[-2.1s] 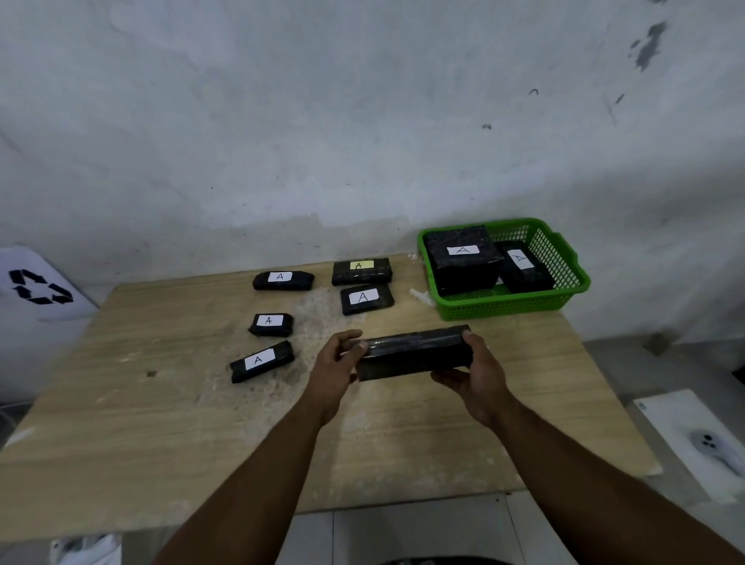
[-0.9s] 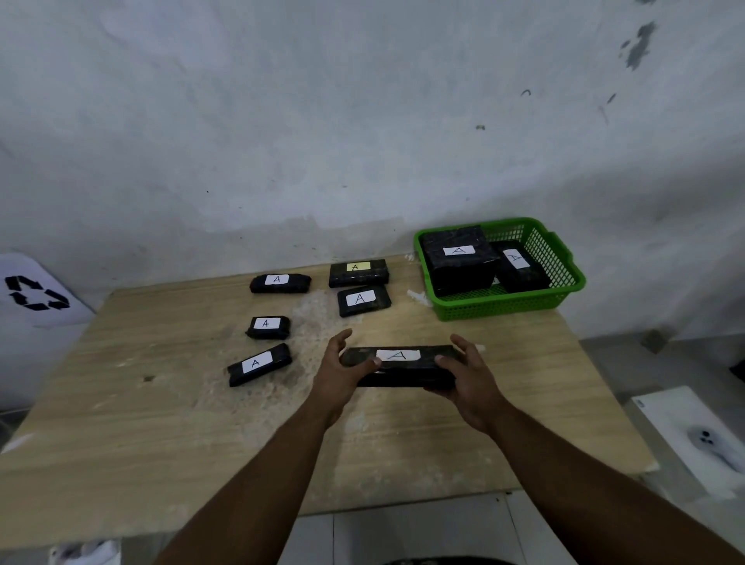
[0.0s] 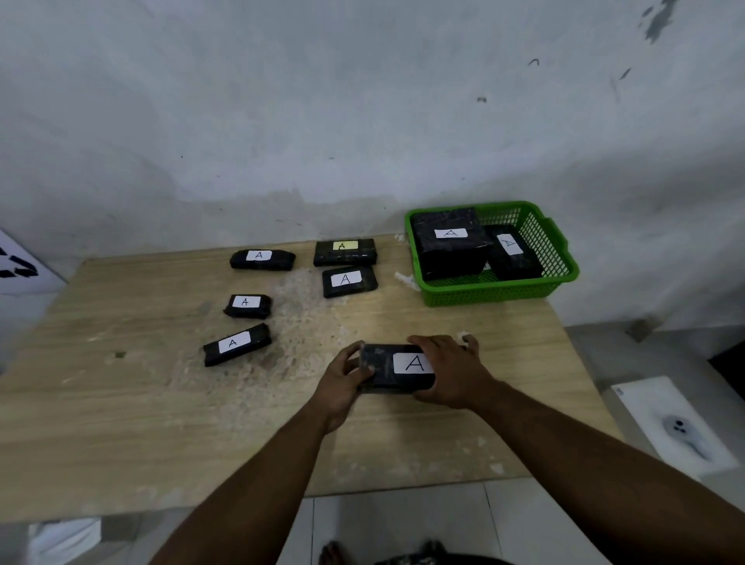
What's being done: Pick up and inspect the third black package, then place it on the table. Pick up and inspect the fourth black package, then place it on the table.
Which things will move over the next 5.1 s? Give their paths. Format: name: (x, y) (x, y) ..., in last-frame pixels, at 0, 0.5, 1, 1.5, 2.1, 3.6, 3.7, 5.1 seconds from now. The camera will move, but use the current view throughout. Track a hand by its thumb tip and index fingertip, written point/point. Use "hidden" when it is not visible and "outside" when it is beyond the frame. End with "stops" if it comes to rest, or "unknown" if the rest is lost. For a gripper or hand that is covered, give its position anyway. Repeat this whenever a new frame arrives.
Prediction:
large flat black package: (412, 367) (454, 339) (470, 322) stops
long narrow black package: (236, 345) (236, 345) (236, 345) (236, 345) (236, 345) (365, 340) (371, 340) (397, 339)
left hand: (374, 369)/(365, 347) (383, 415)/(345, 351) (382, 418)/(344, 352) (380, 414)/(345, 352) (283, 361)/(278, 353) (362, 354)/(365, 320) (371, 353)/(371, 321) (370, 331)/(374, 347)
right hand: (413, 393)/(412, 335) (457, 361)/(450, 313) (472, 341)/(465, 302) (428, 357)/(423, 324) (356, 399)/(367, 352) (394, 336)/(382, 339) (403, 336)/(391, 340) (399, 348)/(414, 329)

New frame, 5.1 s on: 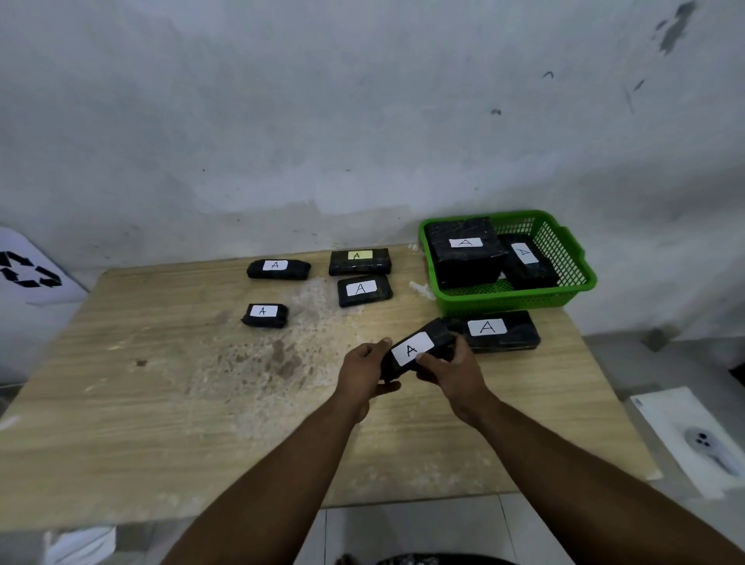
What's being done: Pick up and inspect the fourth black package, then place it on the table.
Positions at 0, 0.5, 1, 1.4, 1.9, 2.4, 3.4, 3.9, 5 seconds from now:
left hand: (390, 341)/(393, 356) (395, 352)/(395, 346) (378, 347)/(387, 348) (383, 348)/(389, 346) (398, 350)/(393, 349) (396, 357)/(389, 343) (384, 352)/(390, 357) (379, 350)/(381, 354) (373, 345)/(384, 346)
right hand: (418, 357)/(433, 338) (439, 348)/(426, 340) (452, 341)/(432, 337) (425, 349)/(437, 333) (419, 360)/(435, 331) (453, 347)/(433, 337) (419, 367)/(433, 337) (426, 353)/(418, 335) (440, 351)/(436, 340)

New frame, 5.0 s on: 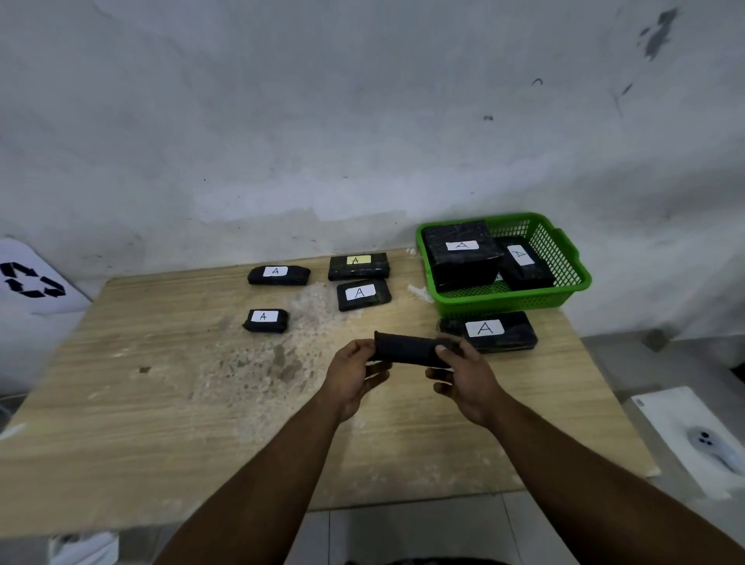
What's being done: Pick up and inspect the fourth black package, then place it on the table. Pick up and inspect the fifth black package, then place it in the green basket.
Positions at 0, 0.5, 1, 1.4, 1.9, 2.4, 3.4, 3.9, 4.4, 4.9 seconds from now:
long narrow black package: (414, 350) (410, 360) (414, 357) (418, 365) (423, 371) (460, 389) (501, 365) stops
left hand: (372, 347)/(382, 348) (378, 356)/(380, 357) (378, 352)/(386, 355) (396, 351)/(393, 359) (410, 378)/(401, 357) (442, 404)/(419, 370) (422, 437)/(374, 378) (390, 414)/(368, 383) (307, 378)/(302, 375) (261, 345)/(260, 307)
right hand: (438, 352)/(433, 341) (448, 352)/(431, 350) (429, 357)/(435, 347) (425, 372)/(434, 358) (440, 384)/(444, 365) (474, 402)/(466, 375) (514, 380)/(508, 361) (425, 394)/(421, 377) (356, 404)/(365, 364) (357, 410)/(367, 369)

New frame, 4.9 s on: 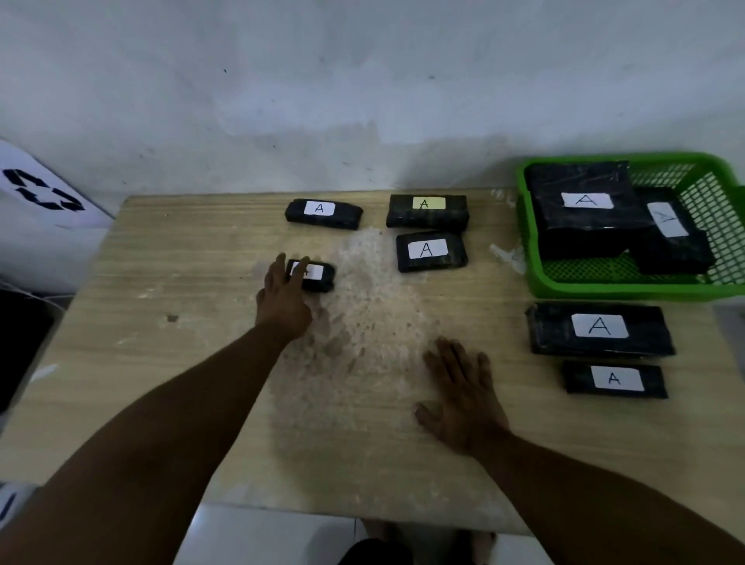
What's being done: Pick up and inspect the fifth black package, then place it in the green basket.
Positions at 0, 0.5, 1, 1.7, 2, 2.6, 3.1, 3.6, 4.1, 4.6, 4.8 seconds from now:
small short black package: (310, 275) (315, 290) (365, 315) (455, 359) (470, 361) (469, 371) (473, 376) (477, 380) stops
left hand: (302, 309)/(301, 260) (322, 309)/(311, 280) (372, 336)/(365, 304) (459, 381)/(457, 340) (440, 344)/(447, 336) (440, 370)/(445, 358) (453, 357)/(456, 365) (463, 375)/(459, 356) (435, 366)/(446, 357) (447, 369)/(449, 355) (446, 363)/(451, 359)
right hand: (416, 408)/(431, 354) (416, 408)/(430, 353) (424, 379)/(431, 352) (481, 358)/(475, 347) (497, 365)/(493, 354) (483, 381)/(493, 357) (476, 389)/(494, 354) (510, 369)/(490, 360) (513, 372)/(497, 362) (493, 378)/(495, 359) (478, 390)/(493, 357)

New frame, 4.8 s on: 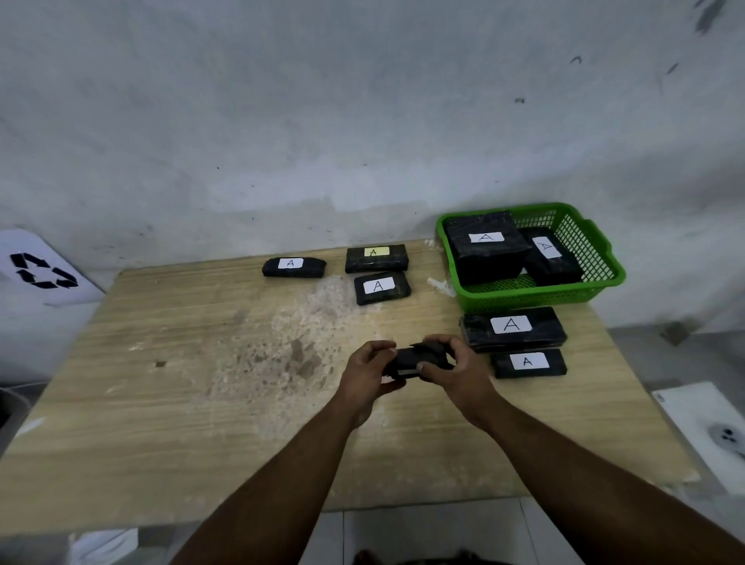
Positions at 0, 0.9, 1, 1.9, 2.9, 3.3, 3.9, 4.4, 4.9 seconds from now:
left hand: (391, 351)/(396, 350) (405, 364)/(404, 341) (401, 357)/(403, 340) (397, 347)/(402, 351) (389, 351)/(398, 344) (394, 347)/(406, 338) (399, 347)/(404, 340) (400, 349)/(401, 344) (404, 353)/(407, 342)
right hand: (417, 367)/(425, 342) (441, 354)/(431, 346) (443, 354)/(434, 344) (423, 372)/(430, 339) (428, 355)/(424, 338) (440, 345)/(430, 339) (430, 351)/(427, 335) (431, 361)/(425, 346) (446, 356)/(433, 344)

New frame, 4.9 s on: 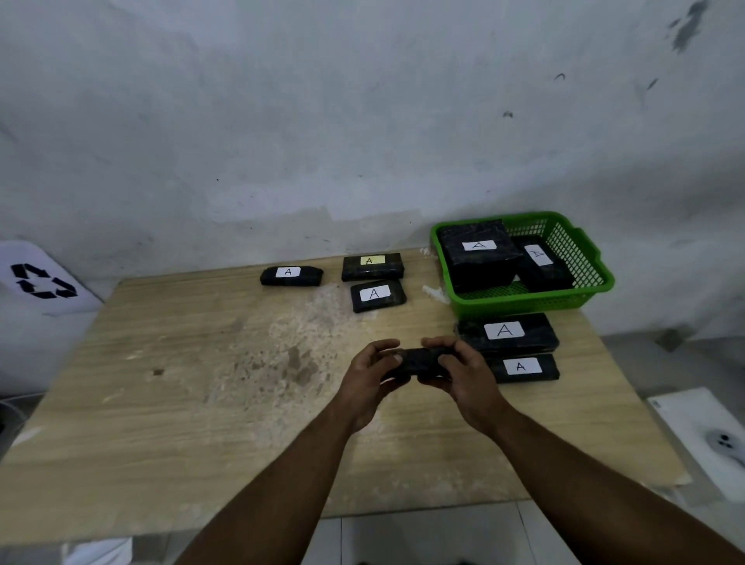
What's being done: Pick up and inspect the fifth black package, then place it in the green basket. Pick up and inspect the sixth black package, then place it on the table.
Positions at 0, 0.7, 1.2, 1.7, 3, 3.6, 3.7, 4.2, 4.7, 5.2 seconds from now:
small short black package: (419, 361) (427, 361) (449, 366) (492, 324) (545, 282) (549, 291) stops
left hand: (399, 358)/(401, 347) (413, 367)/(410, 344) (435, 366)/(434, 356) (454, 317)/(461, 319) (451, 313)/(444, 298) (448, 312)/(438, 293) (449, 311)/(438, 292) (439, 330)/(423, 307) (392, 357)/(378, 336) (366, 333)/(357, 316)
right hand: (440, 361)/(426, 349) (442, 363)/(438, 345) (452, 380)/(451, 346) (489, 338)/(489, 314) (551, 291)/(550, 286) (554, 287)/(549, 291) (558, 284)/(549, 291) (533, 269)/(531, 272) (417, 339)/(410, 325) (385, 366)/(392, 330)

